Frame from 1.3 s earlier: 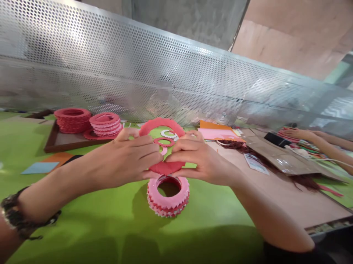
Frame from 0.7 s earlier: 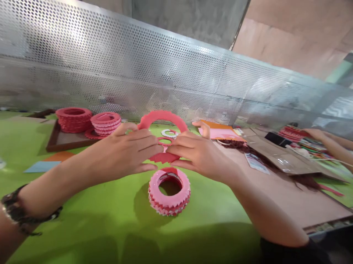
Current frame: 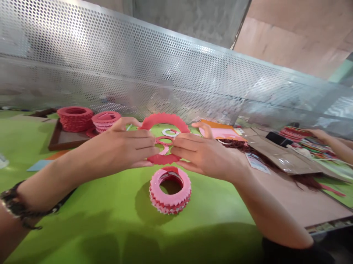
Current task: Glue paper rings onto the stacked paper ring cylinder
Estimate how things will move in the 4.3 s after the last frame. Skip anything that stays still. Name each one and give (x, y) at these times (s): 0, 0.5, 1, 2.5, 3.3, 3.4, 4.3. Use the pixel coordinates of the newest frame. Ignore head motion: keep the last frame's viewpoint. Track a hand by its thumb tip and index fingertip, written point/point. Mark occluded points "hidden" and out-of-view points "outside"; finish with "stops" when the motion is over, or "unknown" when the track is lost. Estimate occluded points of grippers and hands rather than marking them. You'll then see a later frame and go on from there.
large red paper ring: (164, 139) (165, 139) (163, 144) (172, 165) (171, 158) (171, 160) (171, 165)
left hand: (160, 163)/(154, 155) (164, 161)/(155, 156) (160, 164)/(152, 159) (171, 186)/(164, 184) (168, 183)/(162, 177) (164, 191)/(168, 177) (170, 192)/(164, 183)
right hand: (172, 157)/(171, 155) (170, 155)/(168, 154) (166, 170)/(166, 158) (180, 196)/(171, 181) (178, 188)/(173, 177) (183, 189)/(174, 177) (181, 196)/(175, 182)

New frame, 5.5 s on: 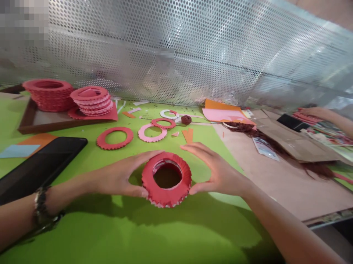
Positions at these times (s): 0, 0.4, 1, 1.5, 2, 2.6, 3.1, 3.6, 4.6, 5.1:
large red paper ring: (167, 177) (167, 178) (167, 177) (165, 175) (166, 182) (167, 162) (162, 162) (157, 181) stops
stacked paper ring cylinder: (167, 181) (167, 181) (167, 181) (165, 179) (166, 183) (167, 163) (162, 162) (157, 187) stops
left hand: (155, 196)/(162, 152) (156, 195)/(165, 153) (162, 200)/(168, 153) (158, 172)/(156, 148) (159, 182)/(152, 139) (159, 172)/(161, 153) (150, 157)/(156, 152) unknown
right hand: (182, 199)/(175, 148) (177, 203)/(170, 153) (176, 200)/(168, 158) (176, 163)/(173, 160) (176, 177)/(168, 162) (177, 167)/(179, 153) (173, 169)/(176, 160) (161, 220)/(161, 193) (145, 213)/(158, 208) (172, 183)/(169, 144)

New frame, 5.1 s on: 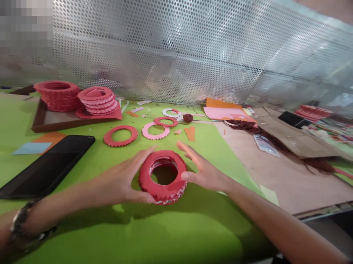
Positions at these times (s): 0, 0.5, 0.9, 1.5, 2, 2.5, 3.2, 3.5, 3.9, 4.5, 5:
large red paper ring: (163, 175) (164, 180) (162, 178) (163, 180) (164, 178) (167, 165) (169, 162) (175, 177) (181, 208) (176, 174) (171, 203)
stacked paper ring cylinder: (163, 178) (164, 184) (162, 183) (163, 183) (164, 182) (167, 164) (169, 164) (175, 177) (181, 207) (176, 157) (171, 183)
left hand: (157, 201)/(156, 147) (153, 203)/(159, 151) (155, 201)/(156, 153) (156, 202)/(160, 156) (157, 201)/(156, 149) (156, 171)/(157, 145) (157, 153)/(155, 163) (150, 165)/(152, 161) (153, 197)/(164, 145) (160, 185)/(157, 146) (143, 190)/(158, 157)
right hand: (177, 176)/(173, 141) (173, 169)/(167, 156) (172, 168)/(168, 152) (173, 170)/(168, 152) (173, 165)/(169, 161) (179, 167)/(176, 151) (187, 159)/(184, 158) (212, 183)/(196, 163) unknown

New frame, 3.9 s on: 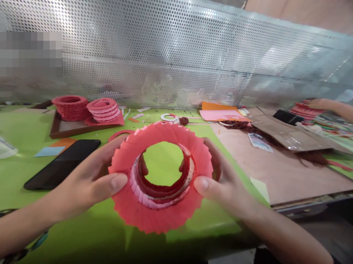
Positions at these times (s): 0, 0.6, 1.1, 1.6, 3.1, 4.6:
large red paper ring: (162, 177) (164, 161) (161, 184) (159, 182) hidden (141, 144)
stacked paper ring cylinder: (162, 176) (163, 148) (161, 168) (159, 167) (156, 170) (143, 156)
left hand: (139, 165)/(155, 138) (150, 167)/(150, 140) (139, 176)/(150, 148) (137, 172)/(152, 146) (178, 159)/(179, 141) (125, 163)/(145, 140)
right hand: (191, 177)/(186, 154) (180, 167)/(185, 133) (174, 181)/(178, 144) (173, 178)/(172, 147) (178, 151)/(175, 145) (162, 154)/(159, 130)

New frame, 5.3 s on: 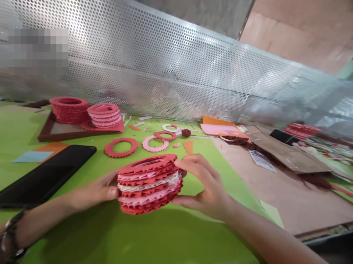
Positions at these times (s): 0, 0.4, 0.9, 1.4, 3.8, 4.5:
large red paper ring: (148, 164) (148, 164) (147, 162) (147, 162) (159, 179) (159, 178)
stacked paper ring cylinder: (150, 184) (150, 185) (149, 183) (149, 183) (157, 188) (157, 187)
left hand: (122, 192)/(157, 168) (125, 193)/(155, 170) (120, 191)/(152, 166) (123, 191)/(153, 166) (147, 211)/(156, 169) (132, 210)/(153, 169)
right hand: (169, 204)/(170, 162) (169, 205)/(169, 170) (173, 202)/(176, 180) (170, 201)/(176, 179) unknown

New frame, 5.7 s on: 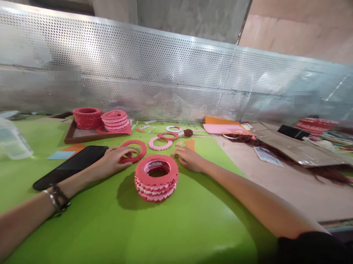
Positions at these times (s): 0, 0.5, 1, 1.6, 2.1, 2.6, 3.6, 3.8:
large red paper ring: (157, 169) (157, 169) (157, 169) (157, 169) (158, 170) (165, 154) (161, 159) (161, 161)
stacked paper ring cylinder: (157, 178) (157, 178) (157, 178) (157, 178) (159, 178) (169, 150) (162, 168) (162, 169)
medium red paper ring: (132, 151) (138, 156) (131, 156) (132, 161) (131, 162) (135, 163) (152, 187) (153, 186)
left hand: (133, 161)/(136, 153) (136, 168)/(142, 158) (137, 172)/(145, 161) (138, 165)/(144, 158) (138, 165)/(143, 158) (138, 172)/(147, 159) (148, 192)/(152, 154) (146, 184)/(151, 154)
right hand: (179, 158)/(173, 162) (179, 157)/(169, 154) (174, 161)/(169, 161) (173, 162)/(168, 164) (177, 206)/(157, 152) (179, 162)/(168, 152) (165, 189)/(165, 156) (166, 190)/(165, 159)

